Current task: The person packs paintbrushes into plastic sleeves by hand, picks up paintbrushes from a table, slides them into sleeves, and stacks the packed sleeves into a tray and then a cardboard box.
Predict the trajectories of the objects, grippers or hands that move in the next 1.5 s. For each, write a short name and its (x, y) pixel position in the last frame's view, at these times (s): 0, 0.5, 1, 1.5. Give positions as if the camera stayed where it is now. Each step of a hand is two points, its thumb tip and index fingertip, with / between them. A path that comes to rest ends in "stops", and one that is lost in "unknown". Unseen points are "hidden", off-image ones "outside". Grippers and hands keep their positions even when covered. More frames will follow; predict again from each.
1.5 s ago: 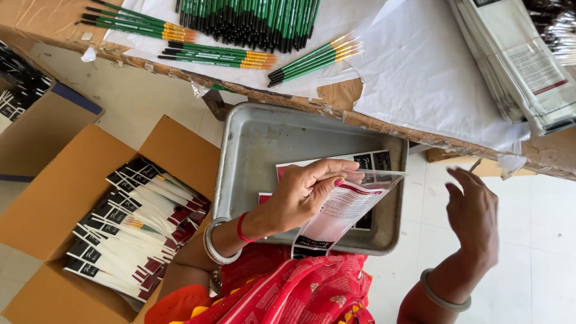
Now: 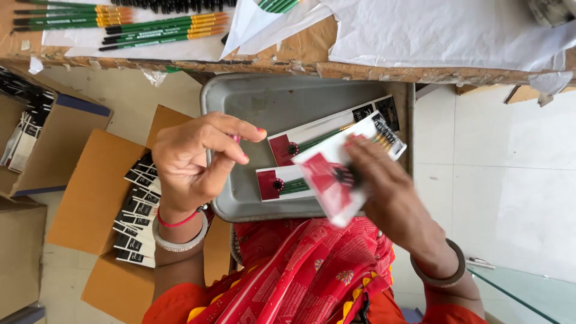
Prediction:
plastic sleeve of green paintbrushes: (349, 167) (335, 184) stops
left hand: (239, 144)/(236, 155) (455, 85)/(473, 74) (550, 22)/(561, 11) (537, 2)/outside
right hand: (351, 187)/(357, 147) (541, 123)/(563, 105) outside outside

